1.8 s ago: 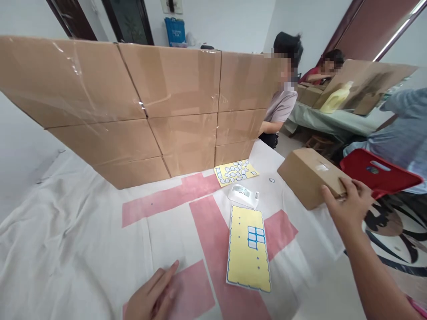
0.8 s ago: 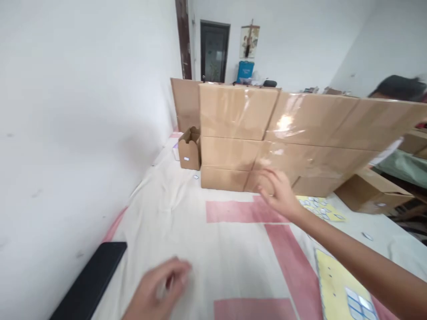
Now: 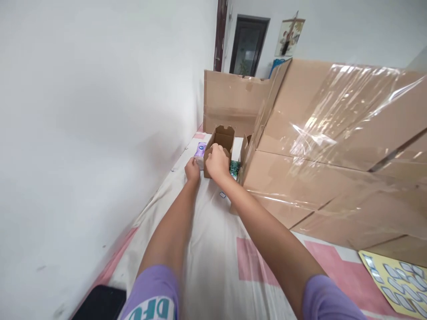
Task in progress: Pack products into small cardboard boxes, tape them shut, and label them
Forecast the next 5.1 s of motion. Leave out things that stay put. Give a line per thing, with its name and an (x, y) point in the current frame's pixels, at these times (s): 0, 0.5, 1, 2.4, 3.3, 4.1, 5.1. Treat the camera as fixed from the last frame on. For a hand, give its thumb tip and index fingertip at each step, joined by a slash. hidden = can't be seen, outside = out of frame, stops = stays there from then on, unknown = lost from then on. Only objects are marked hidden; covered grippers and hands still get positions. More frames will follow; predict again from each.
small brown cardboard box: (220, 149) (245, 221) hidden hidden hidden hidden outside
purple tissue pack: (200, 154) (181, 222) hidden hidden hidden outside hidden
left hand: (200, 160)/(196, 158) (170, 240)/(173, 244) unknown
right hand: (212, 156)/(209, 152) (230, 241)/(241, 252) unknown

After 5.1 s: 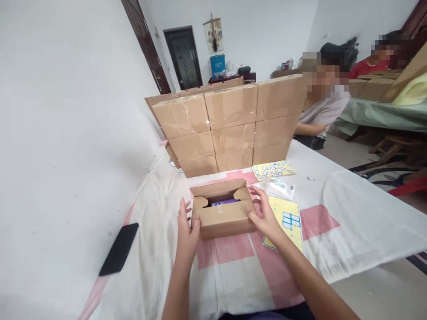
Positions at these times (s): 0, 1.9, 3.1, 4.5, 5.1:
left hand: (194, 215)/(179, 199) (217, 217)/(220, 204) unknown
right hand: (249, 207)/(248, 187) (278, 183)/(278, 182) (300, 187)/(305, 189) (295, 188)/(310, 191) (294, 188)/(309, 192)

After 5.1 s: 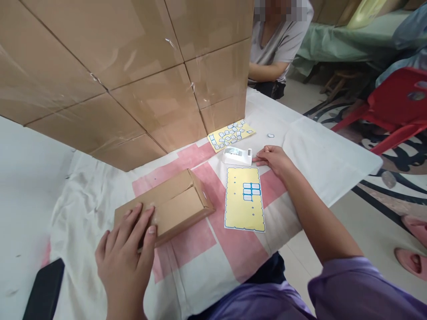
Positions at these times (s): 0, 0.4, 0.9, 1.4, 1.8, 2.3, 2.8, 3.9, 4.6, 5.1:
strip of clear tape: (254, 160) (245, 163) (127, 224) (131, 225) (131, 224) (131, 226) (143, 210) (141, 207) (146, 203) (150, 204)
left hand: (149, 226)/(149, 206) (151, 228)/(150, 209) (150, 225)/(147, 217) (156, 229)/(143, 219) (155, 232)/(153, 218) stops
right hand: (253, 153)/(269, 154) (245, 159)/(262, 162) (143, 213)/(138, 203) (141, 213)/(131, 207) (142, 211)/(132, 210) (139, 218)/(135, 211) (141, 203)/(147, 192) (130, 213)/(146, 190) (140, 198)/(138, 191) (146, 191)/(166, 192)

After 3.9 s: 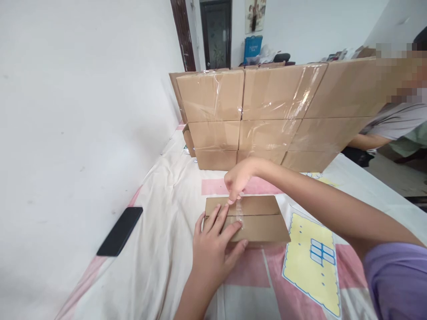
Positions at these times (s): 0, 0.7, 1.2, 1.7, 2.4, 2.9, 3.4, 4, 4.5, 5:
small blue-edged label sticker: (357, 206) (357, 206) (357, 206) (357, 206) (360, 205) (363, 199) (285, 235) (278, 233) (276, 254) (275, 250)
left hand: (243, 237)/(241, 226) (242, 237)/(240, 226) (241, 237)/(242, 227) (239, 239)/(242, 227) (238, 238)/(245, 231) (237, 235)/(244, 229) (232, 234)/(238, 230) (231, 234)/(236, 228) (276, 263)/(266, 235) (273, 256)/(265, 233)
right hand: (234, 210)/(242, 198) (238, 202)/(231, 195) (235, 198)/(239, 206) unknown

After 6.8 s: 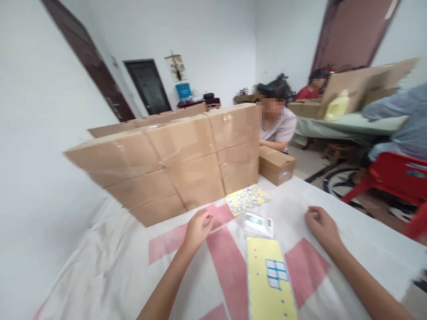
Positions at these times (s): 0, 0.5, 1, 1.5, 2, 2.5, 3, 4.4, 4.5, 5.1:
small brown cardboard box: hidden (93, 205) (112, 190) (30, 233) outside hidden outside outside outside outside
green and white drink carton: hidden (115, 209) (98, 226) (71, 253) outside hidden outside outside outside outside
left hand: (216, 215)/(217, 218) (109, 225)/(106, 223) unknown
right hand: (310, 217)/(311, 213) (111, 237)/(104, 221) (112, 201)/(112, 199) (48, 243)/(51, 241) outside/(172, 318) outside outside outside outside outside

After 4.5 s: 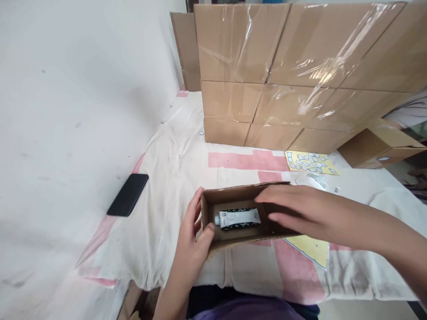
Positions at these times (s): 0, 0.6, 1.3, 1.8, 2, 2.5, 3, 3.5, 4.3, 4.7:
small brown cardboard box: (247, 218) (243, 218) (242, 218) (236, 214) stops
white tape dispenser: (319, 183) (319, 183) (319, 183) (319, 183) (319, 183) (320, 189) (321, 189) stops
left hand: (212, 217)/(201, 190) (206, 254)/(215, 212) (211, 216)/(213, 200) (256, 236)/(265, 213) (257, 236)/(264, 212) (259, 237)/(266, 213) (261, 237)/(266, 214) (262, 235)/(267, 212) (266, 230)/(268, 206) (267, 229)/(269, 206)
right hand: (275, 215)/(262, 209) (294, 235)/(281, 220) (297, 214)/(289, 212) (299, 222)/(291, 214) (340, 189)/(329, 185) (328, 191)/(332, 188) (337, 189)/(343, 190) (351, 194)/(354, 197) (356, 192)/(359, 197) (354, 190)/(358, 194)

